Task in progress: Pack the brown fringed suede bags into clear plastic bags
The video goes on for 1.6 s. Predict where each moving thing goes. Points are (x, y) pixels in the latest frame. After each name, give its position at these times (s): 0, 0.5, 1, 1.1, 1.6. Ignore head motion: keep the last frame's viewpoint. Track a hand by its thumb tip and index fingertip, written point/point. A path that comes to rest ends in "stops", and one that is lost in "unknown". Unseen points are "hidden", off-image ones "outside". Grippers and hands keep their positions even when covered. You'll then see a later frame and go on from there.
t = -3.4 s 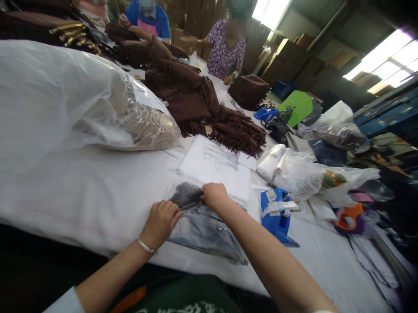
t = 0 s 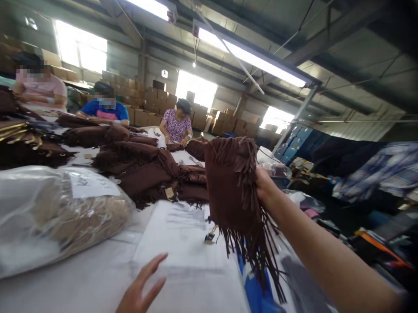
brown fringed suede bag: (234, 191) (204, 256) outside outside outside
left hand: (161, 275)/(165, 253) (165, 282)/(176, 256) outside outside outside
right hand: (243, 163)/(239, 161) (239, 234)/(234, 229) outside/(235, 306) (244, 312)/outside (239, 307)/(234, 300)

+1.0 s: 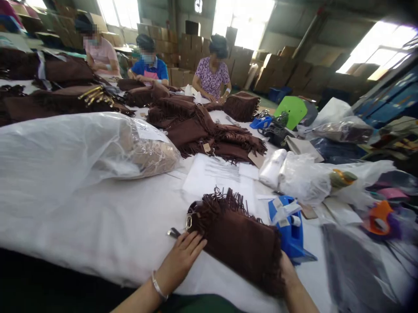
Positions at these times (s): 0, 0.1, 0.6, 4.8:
brown fringed suede bag: (236, 139) (236, 139) (236, 139) (245, 130)
left hand: (191, 250)/(207, 242) (187, 251)/(204, 241) (185, 251)/(192, 233) unknown
right hand: (260, 239)/(260, 233) (267, 240)/(262, 239) (264, 234)/(259, 230) (262, 116)/(252, 120)

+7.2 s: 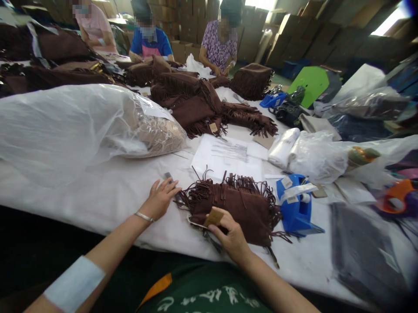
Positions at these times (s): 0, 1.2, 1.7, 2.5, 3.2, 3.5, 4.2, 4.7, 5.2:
brown fringed suede bag: (234, 211) (237, 214) (233, 212) (238, 215) (232, 211) (234, 216) (225, 218) (221, 210) (223, 213)
left hand: (171, 197)/(181, 191) (235, 268)/(235, 271) (181, 231)/(187, 230) (210, 202)/(208, 192) (247, 232)/(266, 230) (245, 237)/(266, 234) (181, 190)/(183, 193) (219, 173)/(220, 185) (221, 222)/(233, 207)
right hand: (212, 226)/(208, 220) (209, 241)/(203, 214) (211, 224)/(202, 211) (207, 246)/(202, 228) (287, 260)/(272, 252) (294, 227)/(276, 215) (290, 227)/(278, 220) (248, 181)/(241, 189) (242, 215)/(236, 195)

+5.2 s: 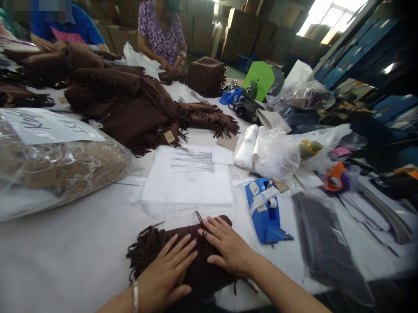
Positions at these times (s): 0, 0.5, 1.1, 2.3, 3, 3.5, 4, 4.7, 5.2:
brown fringed suede bag: (189, 261) (187, 274) (183, 282) (186, 284) stops
clear plastic bag with printed text: hidden hidden (187, 185) (191, 179) (191, 185) (189, 185) (189, 196) (189, 198) (185, 207)
left hand: (186, 278)/(199, 251) (124, 247)/(127, 252) (156, 276)/(167, 259) (180, 203)/(184, 204) (188, 203)/(183, 201) (194, 187)/(193, 185) (190, 185)/(191, 187) (136, 217)/(141, 224) (151, 241)/(152, 231)
right hand: (210, 264)/(201, 234) (226, 216)/(221, 220) (212, 282)/(200, 270) (165, 297)/(155, 274) (193, 202)/(189, 206) unknown

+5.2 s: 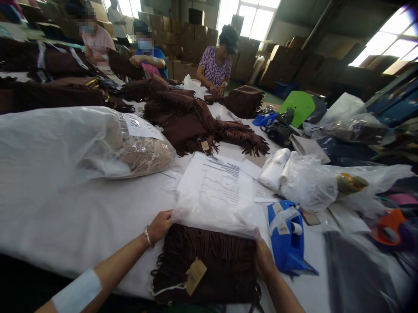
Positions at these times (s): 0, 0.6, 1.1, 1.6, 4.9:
brown fringed suede bag: (208, 265) (207, 273) (216, 281) (236, 300) (218, 246)
clear plastic bag with printed text: (216, 200) (209, 241) (215, 251) (228, 272) (218, 254)
left hand: (185, 218)/(185, 213) (161, 259)/(172, 251) unknown
right hand: (254, 231)/(242, 228) (260, 265)/(246, 268) unknown

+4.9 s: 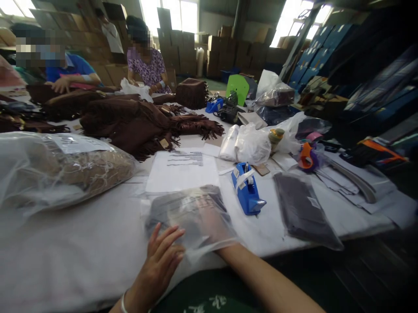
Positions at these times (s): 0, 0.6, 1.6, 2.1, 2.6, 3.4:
brown fringed suede bag: (186, 217) (187, 215) (181, 223) (177, 218) (176, 221) (172, 226)
clear plastic bag with printed text: (188, 223) (187, 226) (180, 227) (178, 223) (176, 226) (173, 229)
piece of clear tape: hidden hidden hidden (258, 194) (259, 197) (179, 212)
left hand: (180, 258)/(184, 250) (145, 301)/(164, 276) (182, 229)/(180, 229) (185, 230)/(179, 229) (184, 229)/(178, 229) (177, 229)/(175, 230)
right hand: (195, 225)/(195, 209) (237, 281)/(217, 248) (216, 220)/(221, 231) (267, 196)/(259, 197) (265, 197)/(267, 188) (191, 226)/(179, 206)

